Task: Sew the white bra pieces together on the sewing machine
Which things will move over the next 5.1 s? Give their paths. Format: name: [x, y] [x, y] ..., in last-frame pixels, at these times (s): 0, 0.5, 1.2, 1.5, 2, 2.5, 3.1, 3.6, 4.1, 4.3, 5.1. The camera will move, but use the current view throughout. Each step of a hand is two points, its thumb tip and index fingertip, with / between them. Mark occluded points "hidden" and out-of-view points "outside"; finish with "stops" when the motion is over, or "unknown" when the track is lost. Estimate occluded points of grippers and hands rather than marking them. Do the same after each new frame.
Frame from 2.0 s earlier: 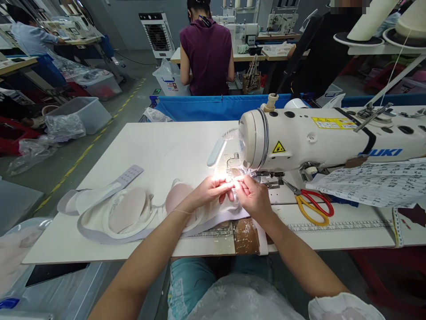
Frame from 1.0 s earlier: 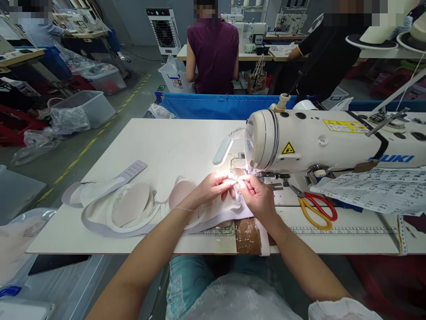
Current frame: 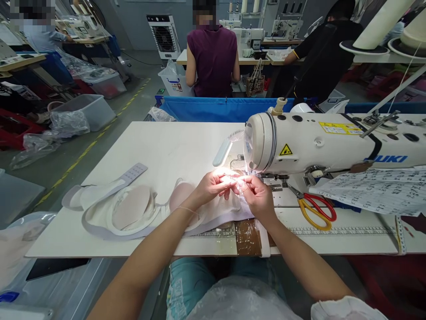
long white thread: [186, 210] [188, 213] [185, 205] [184, 207] [182, 214] [185, 226] [186, 209] [178, 208] [182, 209] stops
left hand: [238, 182]/[239, 179] [233, 177]/[230, 186] [235, 182]/[235, 194] [238, 188]/[238, 199] [242, 194]/[244, 193] [236, 189]/[233, 197] [234, 176]/[228, 184] [235, 186]/[231, 186] [237, 178]/[229, 186] [235, 179]/[228, 188] [229, 172]/[227, 184]
right hand: [240, 183]/[238, 187] [237, 185]/[235, 185] [246, 180]/[243, 189] [244, 184]/[235, 176] [249, 178]/[232, 193] [241, 179]/[234, 172] [236, 185]/[238, 189] [240, 184]/[240, 188] [238, 185]/[238, 189] [237, 186]/[237, 188] [242, 186]/[243, 191]

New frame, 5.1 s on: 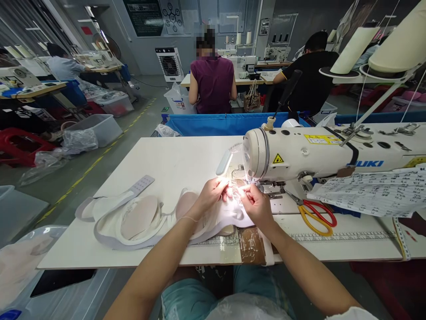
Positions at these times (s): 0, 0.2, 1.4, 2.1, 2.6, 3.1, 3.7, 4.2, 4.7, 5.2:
long white thread: [188, 218] [184, 220] [181, 252] [174, 236] [177, 236] [178, 237] [176, 240] [178, 241] [180, 242] [175, 237]
left hand: [231, 180]/[230, 192] [237, 187]/[234, 198] [235, 186]/[233, 194] [239, 191]/[239, 193] [241, 190]/[244, 188] [239, 187]/[237, 199] [242, 188]/[238, 198] [244, 189]/[239, 198] [239, 189]/[235, 199] [240, 187]/[236, 194]
right hand: [243, 193]/[244, 198] [245, 192]/[244, 196] [292, 299]/[280, 301] [244, 193]/[243, 196] [242, 190]/[242, 195] [240, 194]/[241, 197] [249, 194]/[247, 199] [246, 195]/[242, 199] [241, 198]/[238, 194] [270, 206]/[264, 195]

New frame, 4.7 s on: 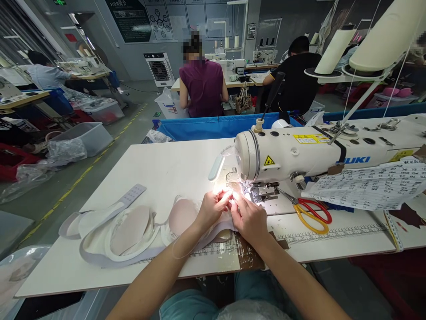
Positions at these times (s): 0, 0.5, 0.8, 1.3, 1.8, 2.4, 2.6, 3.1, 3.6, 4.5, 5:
red and yellow handled scissors: [307, 210] [307, 210] [305, 210] [292, 229] [265, 216] [264, 216] [265, 216] [271, 215] [300, 201] stops
long white thread: [174, 254] [168, 249] [168, 249] [170, 248] [169, 250] [169, 249] [169, 250] [171, 248] [169, 249] stops
left hand: [233, 193]/[230, 204] [234, 191]/[230, 198] [237, 194]/[232, 202] [238, 197]/[232, 204] [238, 198]/[233, 207] [239, 200]/[233, 208] [239, 200]/[234, 208] [238, 199]/[234, 207] [231, 193]/[230, 201] stops
right hand: [236, 201]/[233, 198] [265, 208]/[259, 197] [302, 213]/[306, 205] [286, 235]/[290, 222] [258, 216]/[271, 216] [256, 217]/[273, 219] [257, 218]/[273, 219] [263, 218]/[280, 221] unknown

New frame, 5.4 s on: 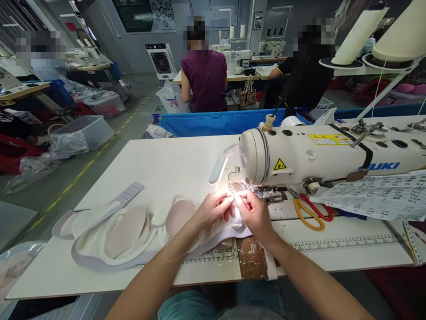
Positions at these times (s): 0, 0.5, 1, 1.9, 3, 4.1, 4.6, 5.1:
long white thread: [166, 257] [173, 261] [174, 262] [175, 262] [175, 262] [172, 261] [160, 254] [157, 244]
left hand: [236, 199]/[231, 210] [234, 202]/[232, 212] [234, 203]/[233, 213] [233, 203]/[233, 212] [235, 203]/[234, 212] [238, 205]/[236, 211] [231, 195]/[231, 203] [230, 192]/[228, 203]
right hand: [239, 199]/[239, 203] [240, 199]/[241, 206] [240, 199]/[240, 205] [241, 198]/[239, 202] [241, 198]/[240, 203] [239, 197]/[238, 202] [241, 197]/[239, 200] outside

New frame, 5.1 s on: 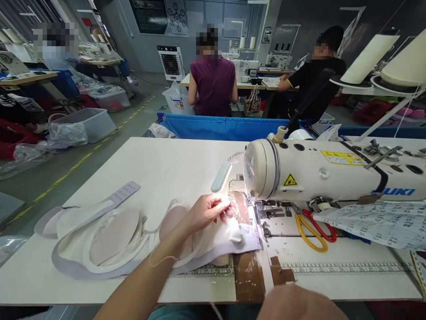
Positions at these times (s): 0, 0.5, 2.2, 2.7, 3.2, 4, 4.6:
long white thread: [153, 264] [145, 288] hidden hidden hidden [150, 264] [151, 267]
left hand: [232, 202]/[229, 213] [232, 202]/[229, 213] [232, 203]/[230, 213] [233, 203]/[231, 212] [233, 203]/[231, 214] [236, 209]/[237, 214] [236, 204]/[232, 213]

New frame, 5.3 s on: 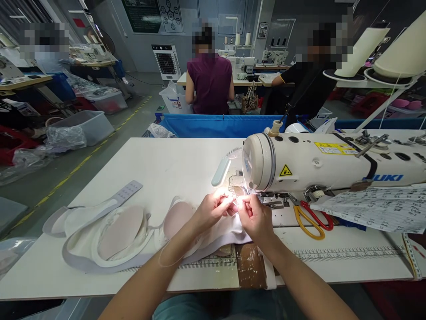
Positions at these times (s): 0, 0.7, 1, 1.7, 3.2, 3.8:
right hand: [243, 202]/[243, 207] [242, 201]/[242, 208] [242, 200]/[240, 207] [242, 201]/[240, 208] [242, 199]/[238, 201] [245, 201]/[236, 199]

